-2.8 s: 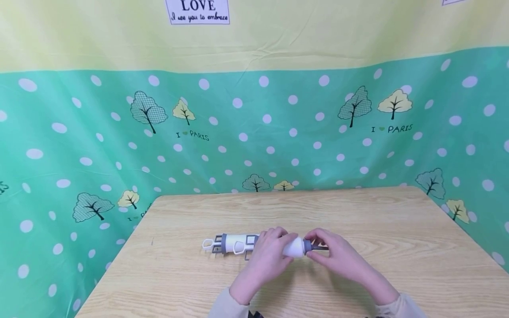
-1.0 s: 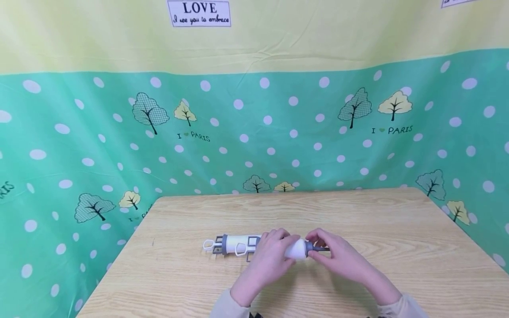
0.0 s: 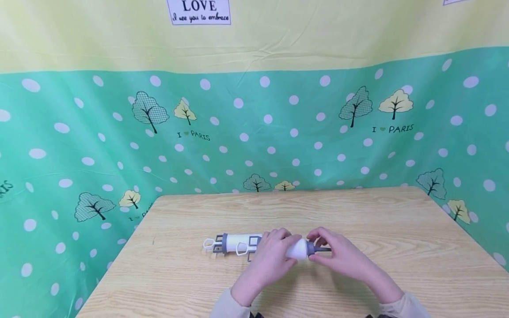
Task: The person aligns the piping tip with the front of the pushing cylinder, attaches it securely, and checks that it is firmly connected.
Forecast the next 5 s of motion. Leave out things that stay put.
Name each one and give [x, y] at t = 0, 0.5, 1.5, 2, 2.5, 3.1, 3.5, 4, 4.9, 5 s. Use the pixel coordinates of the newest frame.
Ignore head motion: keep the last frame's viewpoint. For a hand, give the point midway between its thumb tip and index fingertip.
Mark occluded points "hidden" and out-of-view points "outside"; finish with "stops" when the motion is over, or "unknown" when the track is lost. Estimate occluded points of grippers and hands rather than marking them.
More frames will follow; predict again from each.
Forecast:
white piping syringe cylinder with ring handles: [285, 248] [285, 248] [285, 249] [285, 248] [285, 249] [286, 249] [286, 250] [286, 251] [290, 259] [290, 262]
grey piping tip: [315, 248] [315, 248] [313, 249] [315, 248] [315, 249] [314, 249] [316, 251] [316, 251] [319, 257] [319, 259]
left hand: [297, 251] [297, 252] [297, 252] [297, 252] [297, 252] [298, 252] [299, 253] [299, 254] [302, 263] [303, 266]
right hand: [305, 251] [307, 253] [306, 249] [305, 250] [307, 254] [305, 250] [307, 254] [307, 256] [310, 263] [311, 265]

